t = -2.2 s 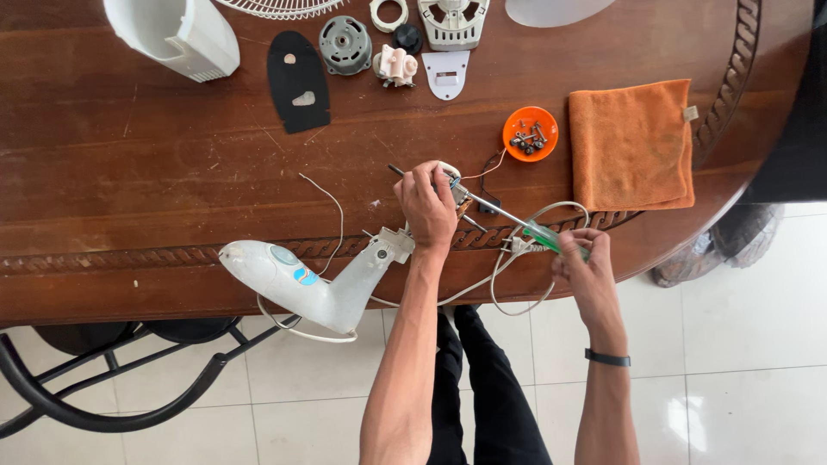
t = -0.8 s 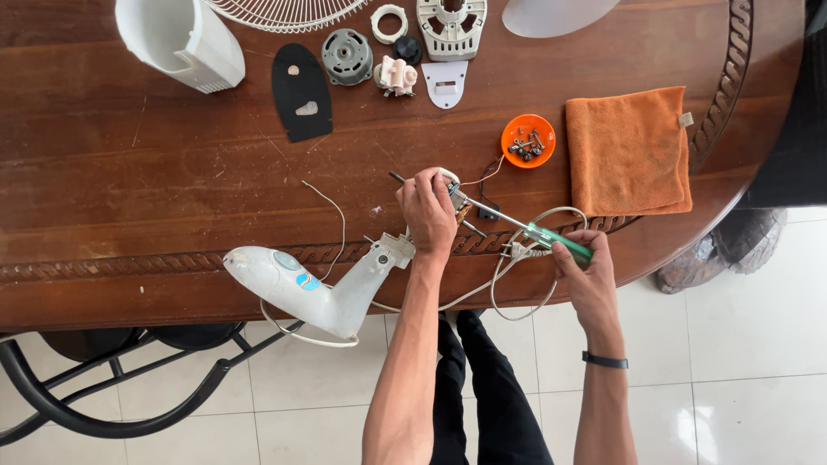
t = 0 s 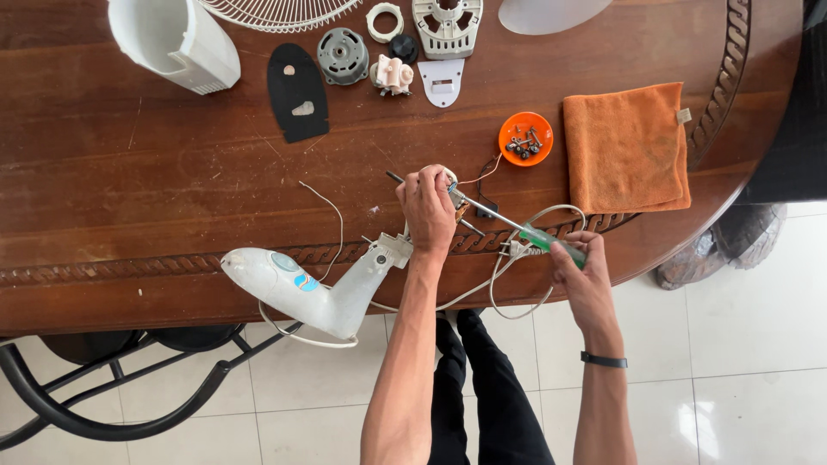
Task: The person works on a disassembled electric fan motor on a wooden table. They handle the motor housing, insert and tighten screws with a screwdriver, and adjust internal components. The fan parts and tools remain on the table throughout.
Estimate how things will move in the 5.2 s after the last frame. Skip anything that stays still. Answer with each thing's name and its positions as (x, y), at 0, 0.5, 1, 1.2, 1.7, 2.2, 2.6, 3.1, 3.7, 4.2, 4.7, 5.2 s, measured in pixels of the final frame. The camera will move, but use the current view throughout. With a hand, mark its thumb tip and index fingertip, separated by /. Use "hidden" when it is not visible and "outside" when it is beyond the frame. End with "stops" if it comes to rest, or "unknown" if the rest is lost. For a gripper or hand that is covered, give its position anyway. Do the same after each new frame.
right hand: (561, 242)/(566, 243) (555, 243)/(556, 247) (564, 236)/(559, 248) (567, 237)/(562, 241) (559, 242)/(563, 241) (557, 236)/(558, 238) (557, 239)/(564, 236) (565, 234)/(559, 242) (562, 232)/(559, 236) (553, 232)/(556, 233) (558, 223)/(548, 234) (554, 237)/(548, 245)

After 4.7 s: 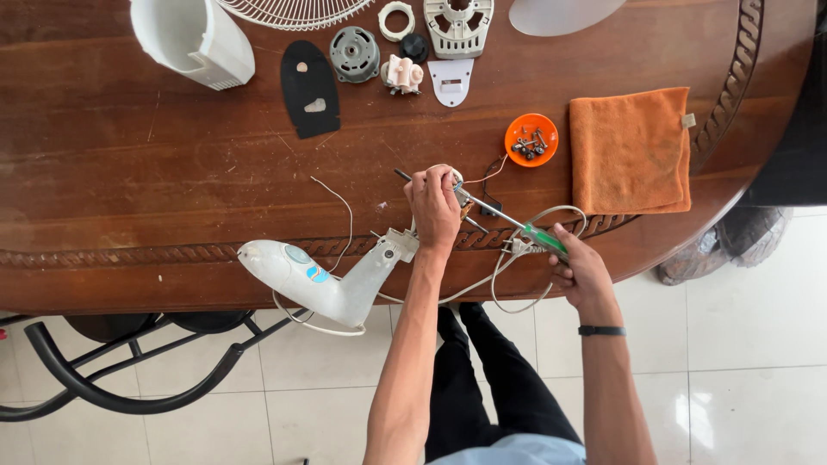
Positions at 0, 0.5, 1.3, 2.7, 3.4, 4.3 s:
green-handled screwdriver: (522, 226) (519, 228) (516, 235) (485, 265) stops
left hand: (452, 174)/(450, 171) (450, 175)/(449, 172) (429, 174)/(429, 173) (416, 217)/(415, 215) stops
right hand: (561, 225)/(551, 236) (557, 239)/(551, 246) (562, 240)/(544, 259) (519, 282)/(515, 291) stops

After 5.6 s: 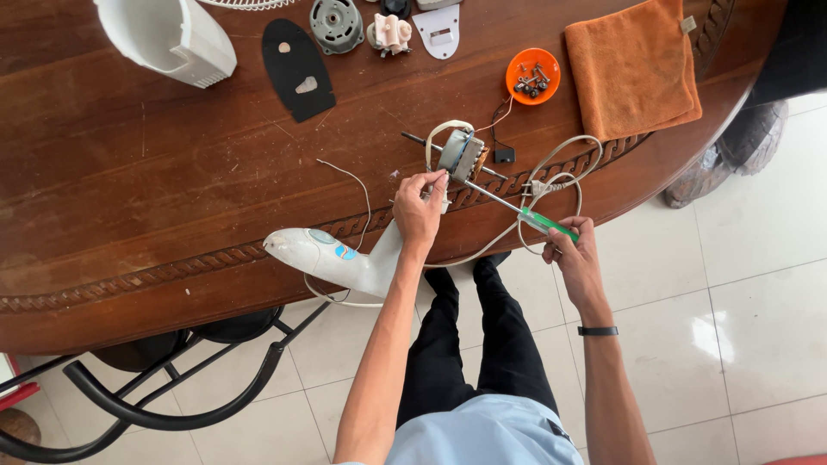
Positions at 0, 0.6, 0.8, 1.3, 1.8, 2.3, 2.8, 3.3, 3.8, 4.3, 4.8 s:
left hand: (446, 176)/(442, 174) (446, 182)/(443, 177) (447, 184)/(444, 178) (456, 186)/(445, 178) (465, 189)/(446, 180) stops
right hand: (554, 228)/(560, 227) (562, 225)/(566, 225) (575, 207)/(565, 226) (583, 206)/(566, 228) (578, 220)/(564, 233) (589, 205)/(583, 210) (581, 204)/(580, 208) (567, 213)/(578, 206) (568, 214)/(582, 206) (559, 220)/(571, 210) (556, 225)/(567, 214)

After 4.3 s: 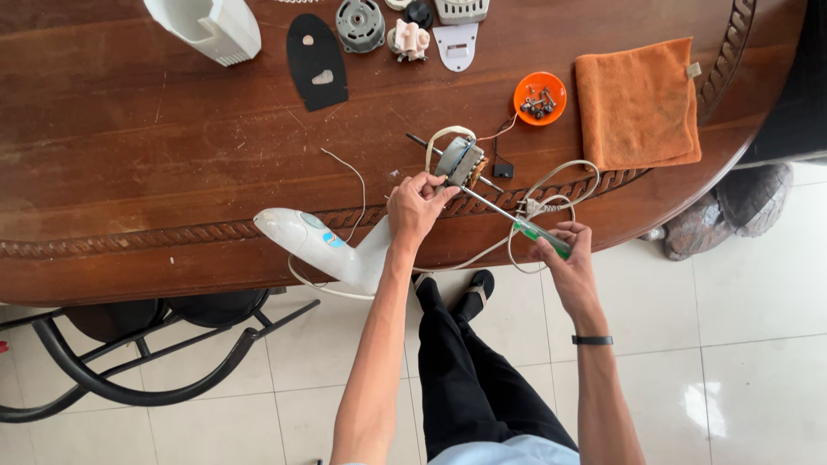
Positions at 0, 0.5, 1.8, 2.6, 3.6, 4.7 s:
left hand: (459, 192)/(445, 184) (457, 192)/(442, 185) (456, 190)/(442, 181) (450, 197)/(444, 180) (442, 217)/(447, 176) (441, 218)/(446, 178)
right hand: (545, 236)/(560, 229) (542, 241)/(555, 233) (555, 224)/(553, 230) (555, 220)/(550, 229) (561, 223)/(559, 235) (566, 214)/(564, 232)

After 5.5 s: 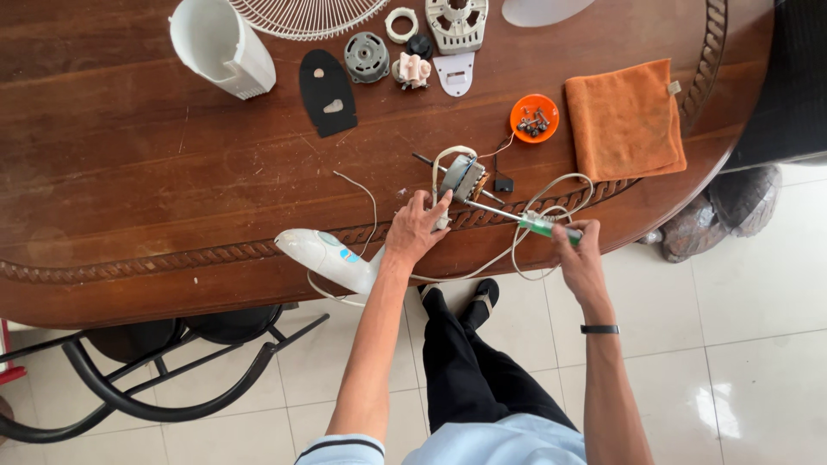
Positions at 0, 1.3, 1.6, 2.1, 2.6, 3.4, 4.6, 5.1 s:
right hand: (558, 223)/(566, 231) (552, 230)/(560, 241) (540, 245)/(554, 235) (550, 239)/(549, 243) (557, 237)/(553, 252) (556, 232)/(551, 246) (562, 227)/(559, 238) (544, 241)/(556, 238)

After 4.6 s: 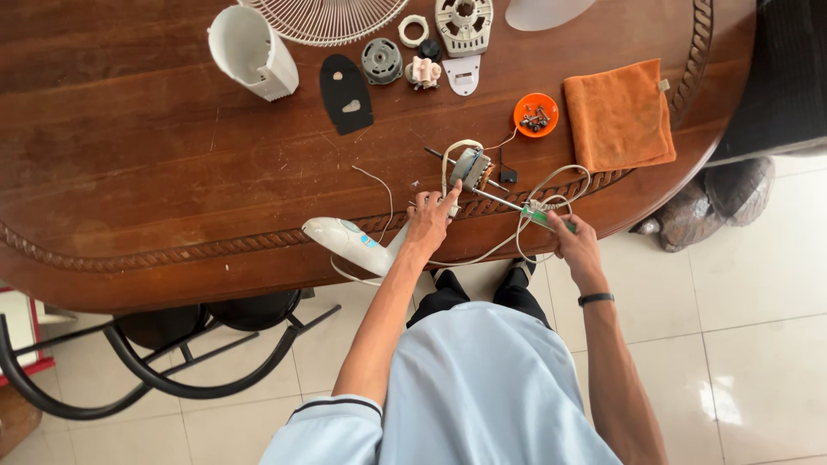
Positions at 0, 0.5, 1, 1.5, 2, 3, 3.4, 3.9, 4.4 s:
green-handled screwdriver: (523, 211) (519, 213) (513, 203) (517, 207) (511, 212) stops
left hand: (448, 220)/(460, 184) (446, 221)/(458, 184) (443, 217)/(452, 181) (443, 217)/(454, 181) (439, 216)/(451, 183) (440, 217)/(445, 180) (438, 215)/(448, 181) (440, 219)/(445, 180) (458, 195)/(438, 175)
right hand: (551, 213)/(549, 224) (534, 226)/(546, 224) (544, 200)/(537, 222) (536, 216)/(540, 210) (534, 209)/(531, 226) (519, 213)/(529, 208) (522, 209)/(527, 220) (515, 215)/(526, 219) (517, 221)/(526, 214)

